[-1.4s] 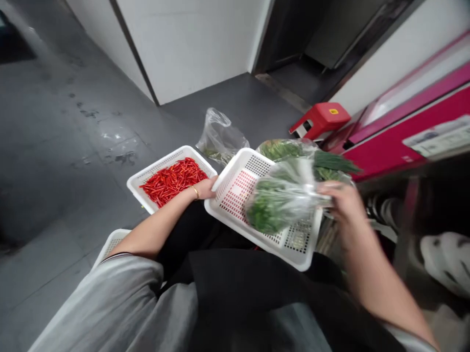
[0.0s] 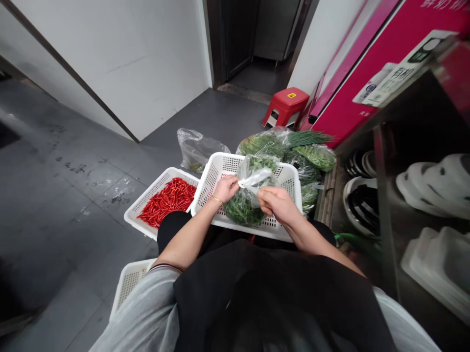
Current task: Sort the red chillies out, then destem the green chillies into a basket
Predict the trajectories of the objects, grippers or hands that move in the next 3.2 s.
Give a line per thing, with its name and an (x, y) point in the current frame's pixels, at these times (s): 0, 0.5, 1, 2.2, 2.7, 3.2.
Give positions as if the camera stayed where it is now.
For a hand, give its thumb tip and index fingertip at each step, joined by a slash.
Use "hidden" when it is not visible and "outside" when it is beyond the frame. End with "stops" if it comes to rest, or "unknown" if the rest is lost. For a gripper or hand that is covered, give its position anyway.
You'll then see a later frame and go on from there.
clear plastic produce bag: (248, 196) (251, 197) (244, 184) (242, 196) (266, 179) (254, 201)
pile of green chillies: (245, 206) (245, 206) (245, 206) (238, 197) (254, 189) (253, 194)
left hand: (242, 184)/(244, 185) (239, 188)/(237, 186) (207, 176)/(204, 178) unknown
right hand: (258, 191)/(265, 205) (253, 172)/(250, 169) (315, 173)/(304, 162) (251, 163)/(258, 160) (314, 116)/(310, 124) (294, 185)/(289, 184)

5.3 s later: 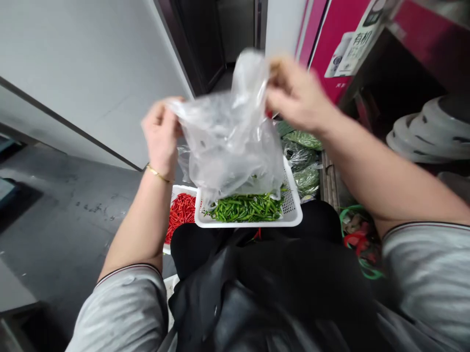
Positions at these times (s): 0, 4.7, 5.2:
empty white perforated basket: hidden (191, 306) outside
left hand: (164, 98)/(169, 104) (192, 326)/(193, 327) outside

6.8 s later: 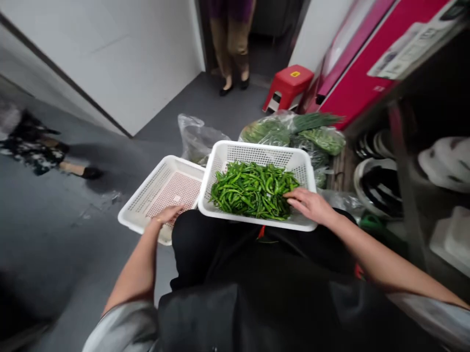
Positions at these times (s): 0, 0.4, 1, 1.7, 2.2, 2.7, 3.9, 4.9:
handful of green chillies: hidden hidden (264, 193) (266, 202) (261, 214) (249, 204) (227, 197) (239, 207)
right hand: (287, 202)/(282, 200) (261, 189)/(260, 176) (272, 189)/(267, 184) (266, 194)/(272, 203) (266, 195)/(269, 195) (261, 196)/(264, 196) (245, 191)/(246, 187) (270, 202)/(270, 200)

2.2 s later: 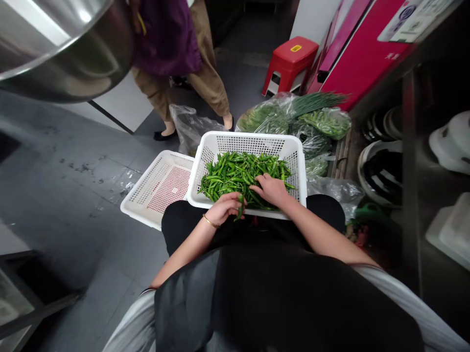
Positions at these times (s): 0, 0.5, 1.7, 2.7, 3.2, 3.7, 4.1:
handful of green chillies: (239, 206) (231, 197) (207, 191) (220, 200) (217, 196) (234, 200) (233, 205)
left hand: (244, 205)/(244, 204) (243, 187)/(238, 188) (214, 189)/(212, 190) (226, 190)/(230, 191) (230, 189)/(228, 189) (247, 207)/(240, 205) (247, 216)/(240, 213)
right hand: (250, 187)/(255, 186) (247, 188)/(251, 188) (229, 184)/(232, 180) (256, 194)/(256, 192) (244, 174)/(248, 175) (239, 197)/(249, 204) (237, 206)/(249, 216)

